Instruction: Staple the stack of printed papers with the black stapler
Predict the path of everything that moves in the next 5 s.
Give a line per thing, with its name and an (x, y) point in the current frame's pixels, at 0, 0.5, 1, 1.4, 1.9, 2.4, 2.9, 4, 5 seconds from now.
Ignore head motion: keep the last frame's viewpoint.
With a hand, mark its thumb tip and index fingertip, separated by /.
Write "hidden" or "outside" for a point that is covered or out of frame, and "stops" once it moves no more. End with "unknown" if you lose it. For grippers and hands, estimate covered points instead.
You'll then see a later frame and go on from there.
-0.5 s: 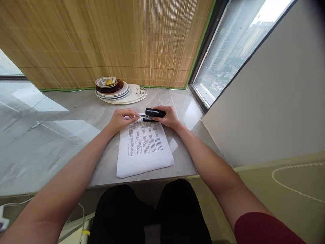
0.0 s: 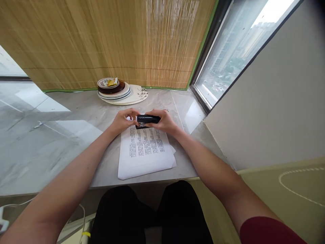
black stapler: (147, 121) (170, 108) (168, 118) (164, 118) (162, 119) (162, 120) (162, 120) (169, 110) (139, 125)
left hand: (142, 123)/(139, 116) (150, 128)/(154, 121) (150, 135)/(160, 127) (153, 136)/(161, 128) (153, 137)/(161, 129) (153, 137)/(161, 129) (152, 136)/(161, 129) (152, 135)/(157, 124) (121, 113)/(125, 112)
right hand: (146, 125)/(144, 117) (168, 111)/(169, 105) (165, 122)/(163, 116) (159, 118)/(155, 115) (156, 119)/(152, 118) (156, 119)/(152, 119) (155, 120)/(153, 120) (166, 113)/(171, 112) (141, 130)/(144, 127)

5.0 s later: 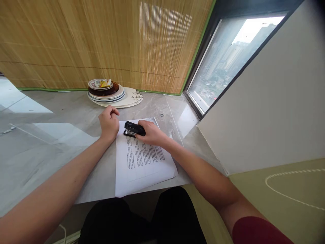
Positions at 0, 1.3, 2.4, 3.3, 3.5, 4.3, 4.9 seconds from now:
black stapler: (135, 129) (125, 138) (135, 132) (143, 122) stops
right hand: (137, 135)/(139, 132) (126, 134)/(117, 130) (140, 138)/(136, 130) (146, 122)/(143, 118) (153, 116)/(151, 113) (152, 118)/(156, 116) (143, 126)/(142, 119)

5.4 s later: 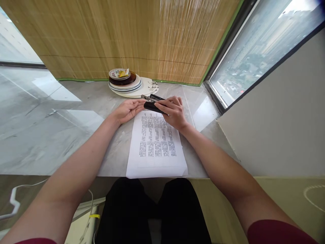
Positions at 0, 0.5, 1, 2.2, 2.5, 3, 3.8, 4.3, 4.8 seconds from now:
black stapler: (154, 104) (152, 106) (153, 105) (150, 116) (149, 117) (149, 116) (155, 113) (153, 114) (158, 108)
small strip of staples: hidden hidden hidden (141, 106) (140, 109) (142, 109) (135, 102) (131, 99) (145, 104)
left hand: (139, 103)/(145, 101) (139, 101)/(146, 100) (140, 102)/(144, 100) (144, 103)/(141, 100) (143, 101)/(142, 104) (146, 107)/(144, 105) (134, 108)/(136, 107) (137, 100)/(137, 99) (147, 102)/(144, 100)
right hand: (159, 109)/(153, 106) (158, 112)/(149, 110) (158, 112)/(150, 108) (149, 119)/(141, 110) (148, 119)/(140, 111) (150, 113)/(143, 111) (181, 107)/(180, 106) (154, 118)/(152, 110) (159, 113)/(159, 105)

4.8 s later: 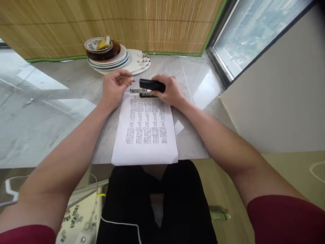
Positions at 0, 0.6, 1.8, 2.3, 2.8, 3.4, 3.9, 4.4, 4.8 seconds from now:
black stapler: (151, 87) (150, 88) (154, 82) (147, 89) (170, 72) (173, 88) (173, 88) (167, 90) (167, 91)
left hand: (134, 78)/(131, 77) (144, 94)/(142, 87) (141, 86)/(136, 86) (144, 94)/(136, 79) (152, 101)/(155, 91) (147, 101)/(155, 95) (144, 106)/(158, 100) (148, 110)/(159, 103) (149, 111)/(159, 102)
right hand: (151, 92)/(150, 82) (150, 91)/(149, 83) (154, 88)/(154, 79) (148, 94)/(146, 84) (164, 75)/(167, 67) (168, 92)/(167, 82) (166, 94)/(164, 85) (159, 90)/(152, 84) (158, 91)/(151, 85)

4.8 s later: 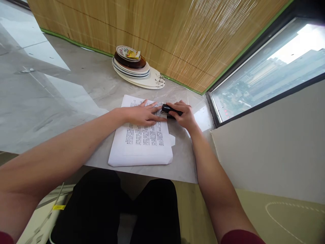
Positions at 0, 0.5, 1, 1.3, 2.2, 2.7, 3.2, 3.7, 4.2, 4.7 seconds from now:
black stapler: (172, 112) (169, 112) (175, 111) (184, 102) (164, 125) (164, 125) (164, 125) (164, 125) (153, 124) (159, 128)
left hand: (155, 125)/(165, 120) (155, 125)/(166, 120) (154, 124)/(164, 120) (156, 114)/(162, 112) (129, 84)/(134, 87) (127, 85)/(132, 87) (76, 82)/(83, 82) (132, 131)/(136, 119) (142, 142)/(138, 124) (146, 142)/(144, 125)
right hand: (169, 111)/(164, 104) (168, 112)/(161, 106) (174, 114)/(174, 105) (182, 101)/(186, 100) (171, 118)/(169, 116) (162, 108)/(165, 101) (113, 106)/(109, 101) (166, 115)/(159, 114) (160, 134)/(160, 125) (166, 139)/(168, 126)

